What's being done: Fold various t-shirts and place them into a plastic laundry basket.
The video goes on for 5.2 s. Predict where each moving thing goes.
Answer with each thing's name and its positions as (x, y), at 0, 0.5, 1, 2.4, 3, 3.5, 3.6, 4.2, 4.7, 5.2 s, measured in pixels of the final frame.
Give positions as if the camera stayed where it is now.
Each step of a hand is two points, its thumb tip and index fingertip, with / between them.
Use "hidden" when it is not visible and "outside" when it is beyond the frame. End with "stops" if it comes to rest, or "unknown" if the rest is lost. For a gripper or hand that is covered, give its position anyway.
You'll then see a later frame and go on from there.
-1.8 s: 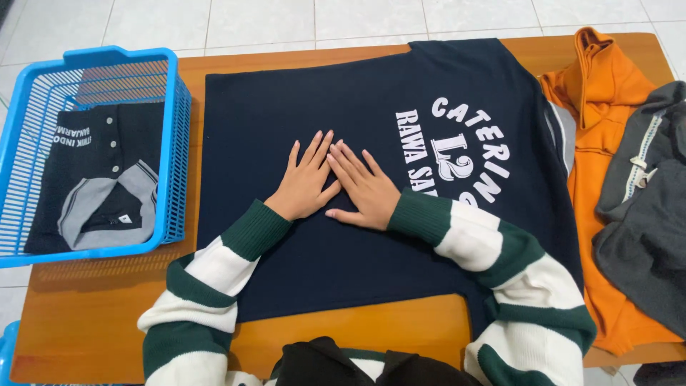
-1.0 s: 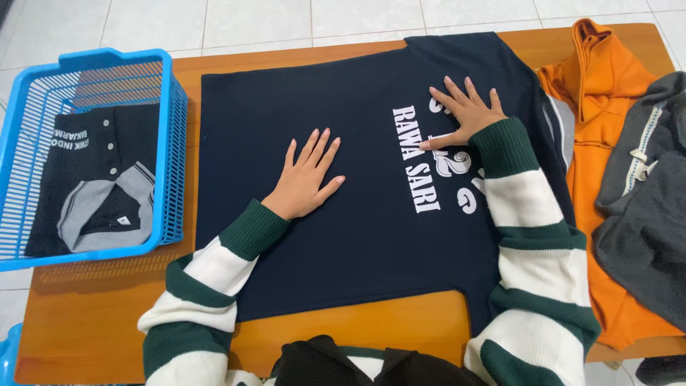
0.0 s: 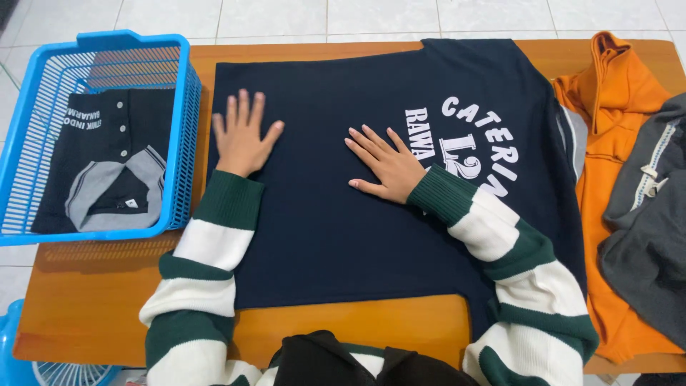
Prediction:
left hand: (285, 130)/(266, 97) (349, 173)/(338, 123) (295, 133)/(264, 103) (306, 121)/(274, 75) (337, 160)/(333, 122) (302, 128)/(259, 86) (317, 132)/(279, 85) (340, 165)/(327, 124) (327, 146)/(296, 97) (344, 171)/(342, 132)

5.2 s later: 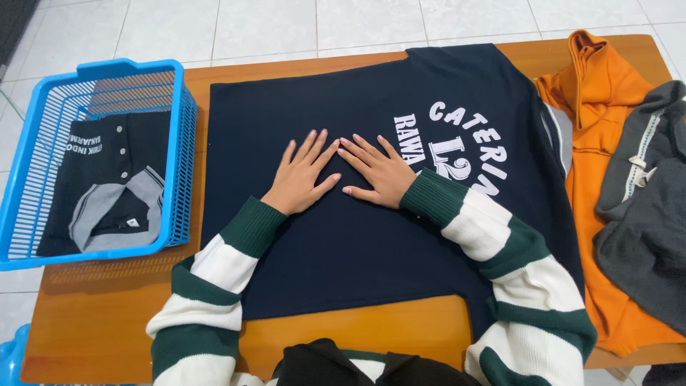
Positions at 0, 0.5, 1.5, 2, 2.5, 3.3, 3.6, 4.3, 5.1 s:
left hand: (337, 178)/(334, 141) (308, 148)/(279, 102) (305, 148)/(276, 109) (338, 181)/(340, 145) (279, 133)/(246, 101) (306, 153)/(286, 123) (312, 151)/(279, 110) (318, 160)/(300, 126) (340, 182)/(341, 143)

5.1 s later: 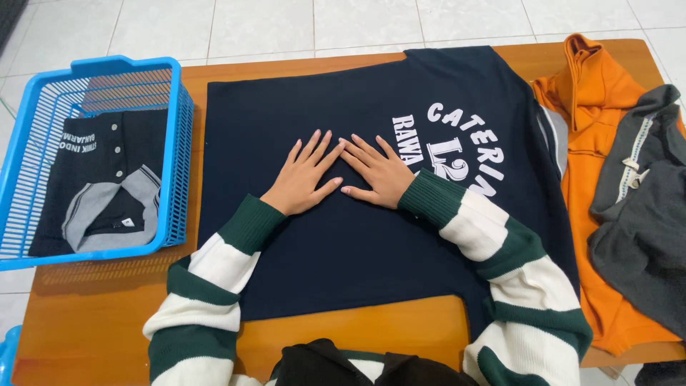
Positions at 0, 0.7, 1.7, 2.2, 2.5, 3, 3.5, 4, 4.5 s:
left hand: (339, 181)/(341, 142) (286, 139)/(255, 110) (286, 141)/(258, 110) (336, 178)/(331, 139) (331, 171)/(325, 136) (326, 163)/(292, 114) (340, 182)/(334, 143) (320, 160)/(284, 116) (341, 183)/(341, 144)

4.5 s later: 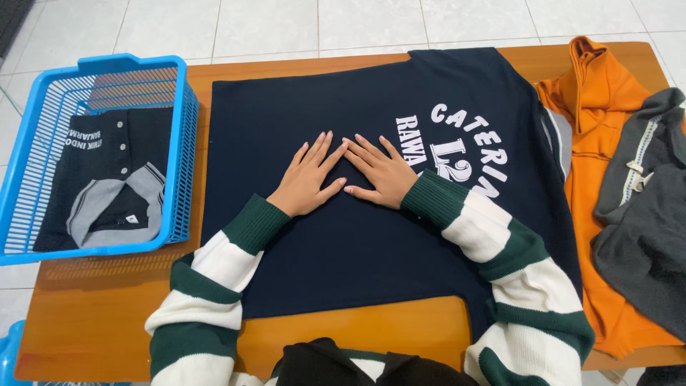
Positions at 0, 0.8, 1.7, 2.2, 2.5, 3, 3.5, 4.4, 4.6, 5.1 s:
left hand: (343, 182)/(343, 144) (342, 180)/(339, 137) (313, 151)/(284, 108) (344, 186)/(349, 146) (315, 159)/(300, 123) (316, 153)/(300, 109) (336, 175)/(337, 141) (340, 182)/(341, 143) (340, 181)/(342, 143) (317, 155)/(294, 117)

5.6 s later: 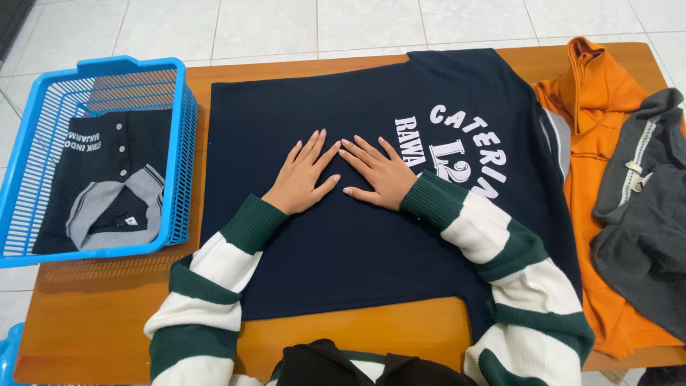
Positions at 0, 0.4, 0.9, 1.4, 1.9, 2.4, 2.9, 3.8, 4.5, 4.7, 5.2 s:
left hand: (337, 179)/(337, 143) (306, 153)/(285, 123) (339, 180)/(336, 131) (334, 174)/(330, 136) (307, 150)/(282, 109) (323, 164)/(318, 132) (305, 147)/(272, 112) (299, 148)/(264, 124) (335, 176)/(335, 141) (326, 168)/(321, 133) (301, 151)/(277, 115)

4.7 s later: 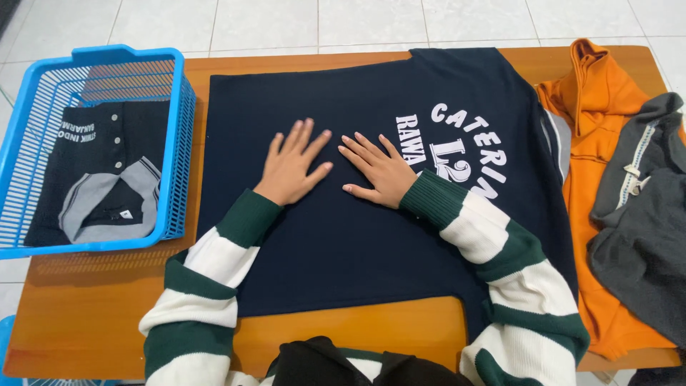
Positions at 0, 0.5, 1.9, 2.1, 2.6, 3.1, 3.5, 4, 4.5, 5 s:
left hand: (327, 166)/(322, 130) (302, 148)/(278, 111) (301, 85)/(290, 59) (338, 84)/(334, 52) (301, 82)/(286, 59) (293, 74)/(272, 53) (292, 73)/(263, 52) (321, 63)/(290, 34) (358, 92)/(350, 64) (287, 75)/(260, 57)
right hand: (347, 191)/(343, 147) (346, 191)/(342, 149) (397, 62)/(411, 43) (346, 80)/(346, 55) (382, 78)/(395, 51) (405, 69)/(424, 44) (405, 68)/(424, 45) (408, 52)/(432, 26) (368, 85)/(366, 61) (407, 72)/(408, 53)

